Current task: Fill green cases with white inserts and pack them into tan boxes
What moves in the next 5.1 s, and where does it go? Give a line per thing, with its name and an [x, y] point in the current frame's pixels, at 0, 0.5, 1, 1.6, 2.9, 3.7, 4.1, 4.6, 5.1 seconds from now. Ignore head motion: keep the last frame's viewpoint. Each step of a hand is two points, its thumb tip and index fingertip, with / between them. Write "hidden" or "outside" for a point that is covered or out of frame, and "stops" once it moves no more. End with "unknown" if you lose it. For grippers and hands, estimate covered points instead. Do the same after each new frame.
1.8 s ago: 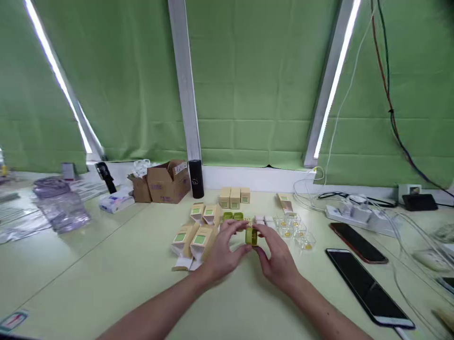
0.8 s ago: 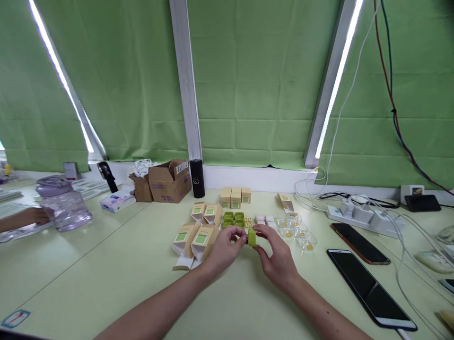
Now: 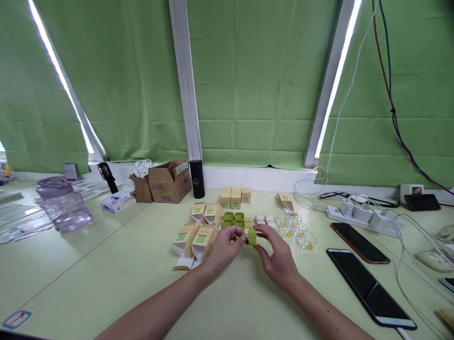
green case lid with yellow loop: [253, 237] [252, 237] [253, 237] [256, 232] [252, 236] [252, 236] [251, 236] [252, 236] [258, 228]
left hand: [250, 235]/[247, 239] [250, 235]/[246, 239] [249, 233]/[246, 238] [240, 227]/[238, 228] [248, 244]/[251, 229] [248, 244]/[251, 228] [249, 243]/[251, 229] [249, 244]/[251, 228] [245, 239]/[248, 222]
right hand: [259, 244]/[254, 229] [259, 244]/[254, 228] [258, 244]/[255, 228] [262, 241]/[258, 224] [260, 245]/[248, 236] [260, 245]/[250, 237] [260, 245]/[248, 237] [260, 244]/[248, 236] [263, 233]/[260, 233]

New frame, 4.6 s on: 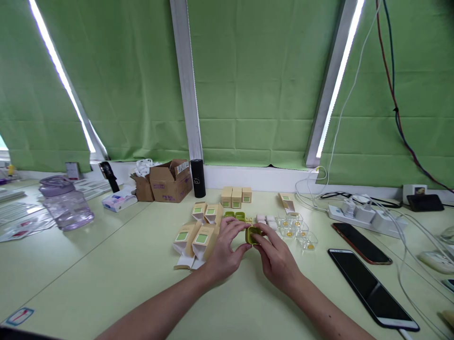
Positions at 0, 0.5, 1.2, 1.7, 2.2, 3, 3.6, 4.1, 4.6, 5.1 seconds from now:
green case lid with yellow loop: [253, 236] [259, 228] [254, 240] [251, 236] [244, 226] [243, 225] [245, 226] stops
white insert: hidden hidden hidden hidden hidden [273, 231] [265, 228] [265, 228] [265, 233] [263, 230]
left hand: [250, 243]/[252, 227] [245, 239]/[249, 222] [249, 248]/[260, 232] [249, 245]/[252, 229] [249, 237]/[242, 219] [248, 236]/[241, 219] [248, 237]/[242, 219] stops
right hand: [260, 244]/[249, 236] [264, 233]/[261, 232] [261, 232]/[260, 243] [267, 229]/[265, 237] [280, 237]/[273, 227] [277, 237]/[272, 230] [270, 226]/[265, 228] [268, 230]/[266, 224] [260, 238]/[263, 228] [261, 231]/[258, 225]

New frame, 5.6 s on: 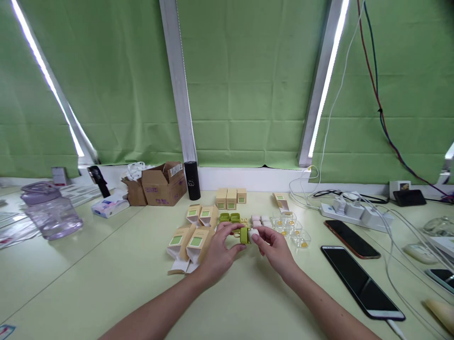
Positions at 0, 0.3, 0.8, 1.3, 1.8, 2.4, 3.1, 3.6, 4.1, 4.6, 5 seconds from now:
white insert: [253, 234] [253, 235] [253, 236] [252, 237] [253, 236] [250, 238] [249, 241] [247, 241] stops
left hand: [243, 246]/[245, 227] [243, 248]/[245, 229] [246, 249]/[246, 232] [247, 250]/[244, 236] [248, 247]/[245, 233] [245, 235]/[256, 237] [248, 240]/[251, 222] [247, 238]/[249, 224] [244, 238]/[246, 223] [251, 240]/[250, 225] [250, 240]/[251, 228]
right hand: [252, 234]/[249, 233] [251, 234]/[248, 237] [252, 233]/[249, 239] [252, 232]/[249, 238] [253, 233]/[249, 240] [254, 247]/[249, 231] stops

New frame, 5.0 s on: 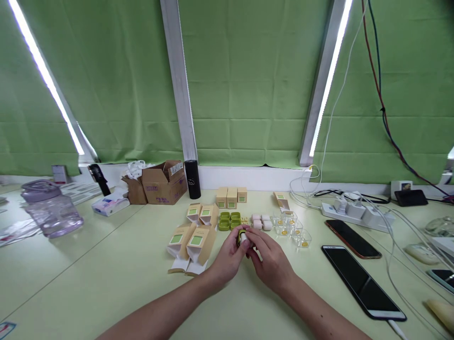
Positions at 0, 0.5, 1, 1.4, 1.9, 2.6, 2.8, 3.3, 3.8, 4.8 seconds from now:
green case lid with yellow loop: [242, 236] [243, 236] [247, 233] [250, 230] [250, 234] [241, 226] [240, 226] [239, 224] [237, 223] [235, 223]
white insert: [245, 239] [246, 239] [250, 233] [255, 227] [252, 228] [248, 228] [247, 228] [245, 226] [243, 225] [241, 224]
clear plastic case base: [302, 240] [302, 240] [302, 240] [302, 240] [302, 240] [291, 235] [288, 233] [270, 232] [257, 245] [263, 228]
left hand: [251, 239]/[251, 227] [250, 239]/[250, 224] [248, 238]/[246, 220] [238, 237]/[244, 222] [243, 244]/[252, 226] [243, 232]/[240, 221] [244, 231]/[239, 221] [242, 229]/[238, 219] [240, 228]/[235, 218] [238, 223]/[236, 229]
right hand: [253, 245]/[243, 231] [252, 246]/[244, 229] [253, 243]/[250, 227] [256, 231]/[255, 226] [257, 230]/[252, 236] [273, 233]/[273, 235] [288, 234]/[291, 233] [278, 245]/[270, 242] [261, 246]/[255, 230] [268, 225]/[260, 226]

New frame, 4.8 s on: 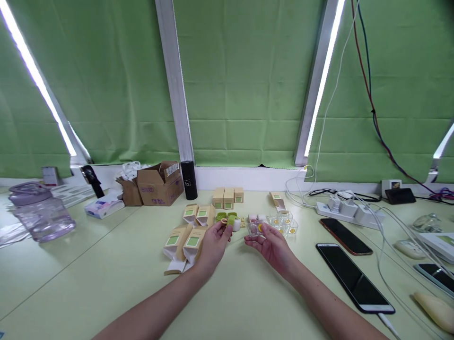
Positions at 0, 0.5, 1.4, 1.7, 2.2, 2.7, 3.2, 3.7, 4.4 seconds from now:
green case lid with yellow loop: [231, 224] [232, 223] [239, 227] [240, 228] [241, 232] [242, 234] [243, 234] [245, 232] [246, 232]
white insert: [237, 225] [238, 225] [243, 233] [244, 234] hidden hidden hidden hidden hidden
clear plastic case base: [258, 228] [254, 230] [249, 237] [248, 238] [246, 241] [244, 243] [244, 243] [246, 240] [246, 239]
left hand: [235, 224]/[233, 230] [234, 224]/[234, 227] [242, 231]/[240, 227] [243, 233]/[242, 227] [244, 236]/[242, 226] [245, 238]/[244, 228] [244, 236]/[240, 226] [248, 244]/[241, 227] [246, 241]/[243, 228]
right hand: [264, 225]/[256, 226] [255, 233]/[257, 223] [250, 238]/[251, 224] [250, 240]/[250, 225] [247, 243]/[246, 229] [243, 249]/[244, 232] [244, 248]/[248, 228] [247, 240]/[250, 226] [249, 238]/[249, 227]

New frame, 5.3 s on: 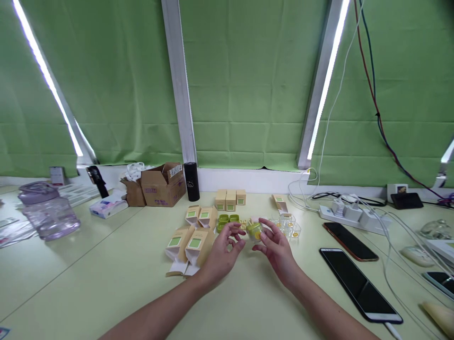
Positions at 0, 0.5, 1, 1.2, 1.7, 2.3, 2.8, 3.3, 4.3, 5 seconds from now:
green case lid with yellow loop: [254, 230] [248, 235] [245, 238] [244, 241] [248, 248] stops
clear plastic case base: [259, 236] [251, 243] [246, 246] [245, 249] [248, 258] [248, 261] stops
tan box with green label: [281, 203] [281, 203] [281, 203] [281, 203] [279, 201] [277, 199] [253, 197] [236, 213] [246, 233] [243, 223]
left hand: [245, 238]/[241, 226] [249, 247]/[243, 225] [245, 247]/[245, 230] [245, 250]/[248, 233] [249, 260]/[252, 244] [250, 261]/[251, 241] [237, 226]/[238, 220] [234, 218]/[238, 215] [231, 238]/[241, 235] [238, 237]/[233, 215]
right hand: [263, 233]/[261, 220] [251, 244]/[259, 222] [250, 246]/[254, 225] [258, 236]/[258, 225] [279, 210]/[275, 211] [282, 207]/[276, 209] [263, 217]/[253, 207] [258, 246]/[247, 237] [267, 235]/[261, 224] [265, 239]/[261, 222]

